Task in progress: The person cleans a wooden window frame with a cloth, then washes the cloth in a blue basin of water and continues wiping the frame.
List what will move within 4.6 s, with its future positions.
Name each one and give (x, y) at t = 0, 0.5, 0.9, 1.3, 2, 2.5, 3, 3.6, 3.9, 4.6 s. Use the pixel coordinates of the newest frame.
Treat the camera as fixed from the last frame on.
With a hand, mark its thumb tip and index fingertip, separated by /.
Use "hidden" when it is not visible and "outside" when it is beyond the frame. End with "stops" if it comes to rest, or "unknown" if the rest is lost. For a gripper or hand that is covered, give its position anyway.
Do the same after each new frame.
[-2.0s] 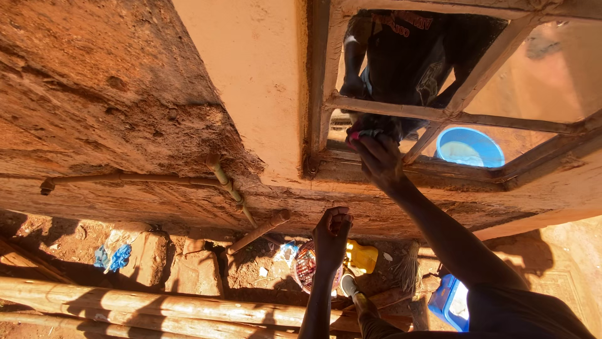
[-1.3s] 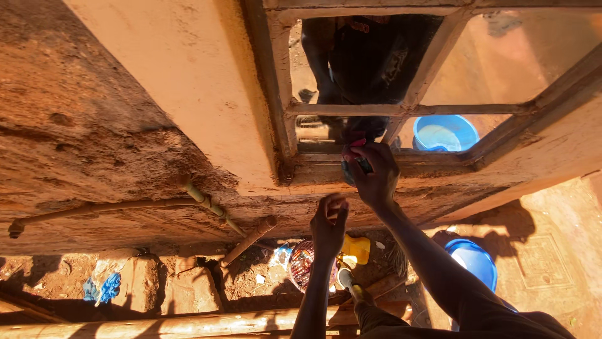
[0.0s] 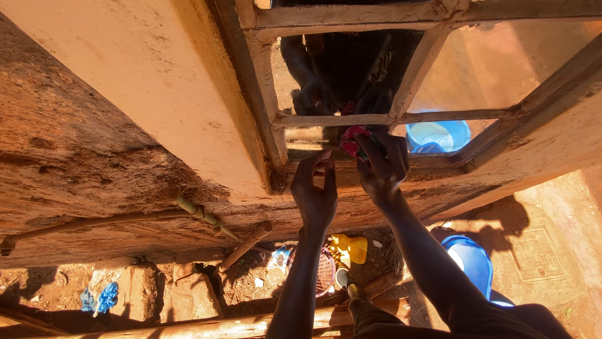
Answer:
pink and green patterned cloth: (354, 140) (354, 150) (353, 153) (346, 150) (331, 144) (298, 133) (289, 145) (307, 169) (344, 166) (363, 166)
left hand: (331, 164)/(328, 151) (335, 117)/(334, 112) (331, 118)/(329, 114) (334, 118)/(333, 116) (297, 162)/(284, 148) (283, 175)/(275, 155) (280, 177)/(279, 157) (292, 187)/(281, 177) (306, 190)/(296, 175) (336, 182)/(326, 168)
right hand: (361, 140)/(359, 131) (348, 152)/(359, 144) (347, 151)/(357, 145) (320, 159)/(321, 158) (320, 144)/(335, 133) (303, 140)/(302, 124) (290, 152)/(290, 137) (313, 172)/(304, 167) (348, 172)/(340, 164) (360, 173)/(364, 158)

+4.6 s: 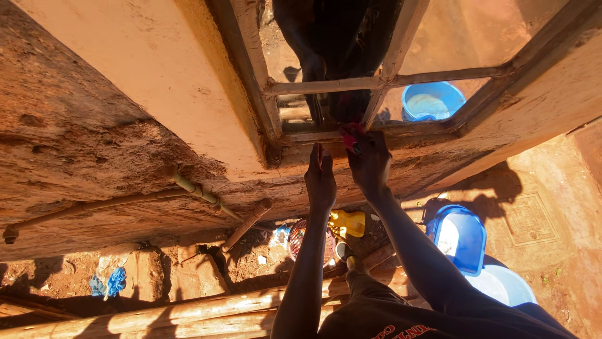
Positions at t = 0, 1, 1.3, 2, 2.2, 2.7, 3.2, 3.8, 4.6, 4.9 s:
pink and green patterned cloth: (352, 137) (350, 132) (330, 132) (348, 106) (321, 109) (290, 138) (329, 115) (280, 127) (431, 126) (432, 100)
left hand: (326, 154)/(317, 142) (299, 148)/(296, 139) (305, 145)/(298, 136) (307, 149)/(301, 137) (300, 152)/(299, 138) (281, 157)/(289, 147) (288, 154)/(294, 142) (287, 157)/(297, 146) (355, 139)/(362, 140) (380, 101)/(382, 108)
right hand: (349, 144)/(353, 128) (344, 137)/(352, 123) (339, 146)/(332, 125) (352, 122)/(353, 98) (331, 121)/(322, 101) (297, 155)/(290, 137) (337, 126)/(332, 106) (284, 139)/(277, 121) (424, 124)/(434, 118) (425, 108)/(442, 91)

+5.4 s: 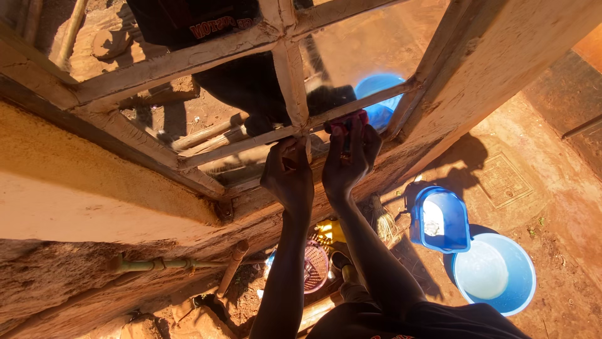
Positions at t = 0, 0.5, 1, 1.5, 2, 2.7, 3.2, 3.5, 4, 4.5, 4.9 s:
pink and green patterned cloth: (346, 127) (323, 143) (324, 156) (330, 143) (354, 124) (365, 139) (386, 115) (384, 122) (357, 149) (370, 141) (344, 151)
left hand: (302, 140)/(294, 140) (304, 139)/(295, 138) (302, 139)/(296, 138) (298, 138)/(293, 139) (293, 141)/(287, 144) (285, 144)/(281, 148) (286, 143)/(282, 147) (288, 144)/(284, 147) (292, 141)/(288, 142) (292, 142)/(288, 142) (298, 138)/(293, 140)
right hand: (338, 131)/(355, 117) (318, 149)/(319, 136) (320, 162)/(317, 154) (326, 153)/(329, 144) (346, 129)/(349, 122) (366, 137)/(370, 129) (377, 128)/(390, 110) (374, 127)/(394, 112) (358, 147)/(353, 160) (369, 137)/(368, 144) (341, 149)/(338, 162)

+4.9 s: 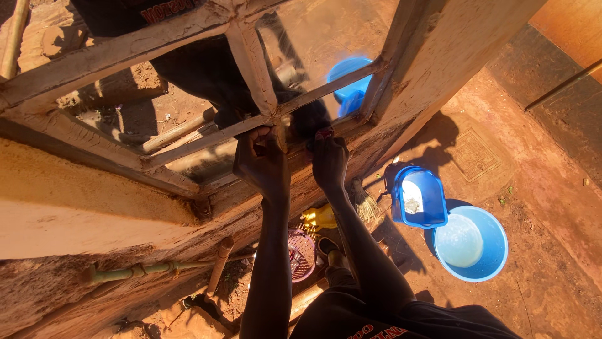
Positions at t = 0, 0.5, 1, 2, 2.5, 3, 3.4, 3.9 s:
pink and green patterned cloth: (323, 137) (292, 147) (298, 135) (314, 127) (307, 124) (310, 112) (367, 102) (282, 190)
left hand: (272, 126)/(267, 129) (272, 126)/(268, 125) (268, 130)/(268, 124) (275, 123)/(269, 123) (274, 123)/(268, 121) (273, 126)/(269, 124) (273, 125)/(269, 125) (300, 190)/(280, 174)
right hand: (319, 135)/(318, 148) (283, 157)/(289, 161) (305, 130)/(296, 126) (316, 130)/(318, 119) (304, 132)/(305, 123) (309, 125)/(305, 113) (358, 102)/(370, 93) (300, 179)/(300, 171)

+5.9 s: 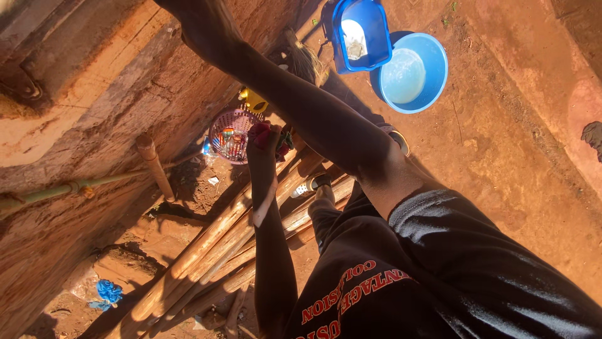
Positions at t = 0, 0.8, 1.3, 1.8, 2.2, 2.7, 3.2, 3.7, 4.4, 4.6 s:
pink and green patterned cloth: (266, 136) (292, 137) (374, 94) (396, 88) (456, 49) (508, 26) (509, 41) (488, 59) (431, 64) (429, 70)
left hand: (277, 124)/(271, 122) (299, 127)/(292, 124) (393, 96)/(361, 97) (386, 100)/(376, 94) (440, 60)/(418, 66) (490, 53)/(481, 41) (502, 46)/(482, 42) (475, 63)/(472, 61) (437, 67)/(434, 73) (426, 66)/(428, 66)

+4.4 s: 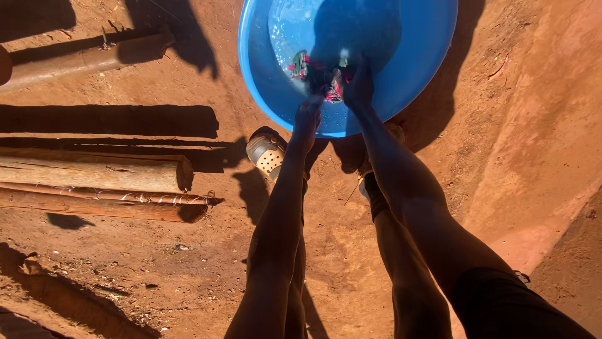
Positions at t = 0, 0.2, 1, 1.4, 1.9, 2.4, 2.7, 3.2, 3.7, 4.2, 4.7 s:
pink and green patterned cloth: (322, 80) (309, 86) (331, 101) (344, 100) (325, 116) (337, 98) (324, 110) (330, 92) (350, 133) (345, 159) (354, 200)
left hand: (321, 94)/(317, 98) (313, 74)/(320, 78) (325, 81)/(337, 84) (323, 96)/(319, 92) (332, 92)/(341, 93) (337, 97)/(339, 95) (329, 92)/(338, 94) (324, 95)/(319, 96) (348, 119)/(355, 123) (336, 140)/(350, 138) (359, 176)/(359, 162)
right hand: (339, 70)/(360, 55) (314, 96)/(318, 91) (323, 120)/(326, 117) (361, 86)/(379, 71) (332, 118)/(335, 123) (347, 95)/(355, 88) (323, 108)/(325, 115) (352, 81)/(373, 62) (369, 98)/(362, 98) (340, 149)/(358, 126) (349, 205)/(343, 193)

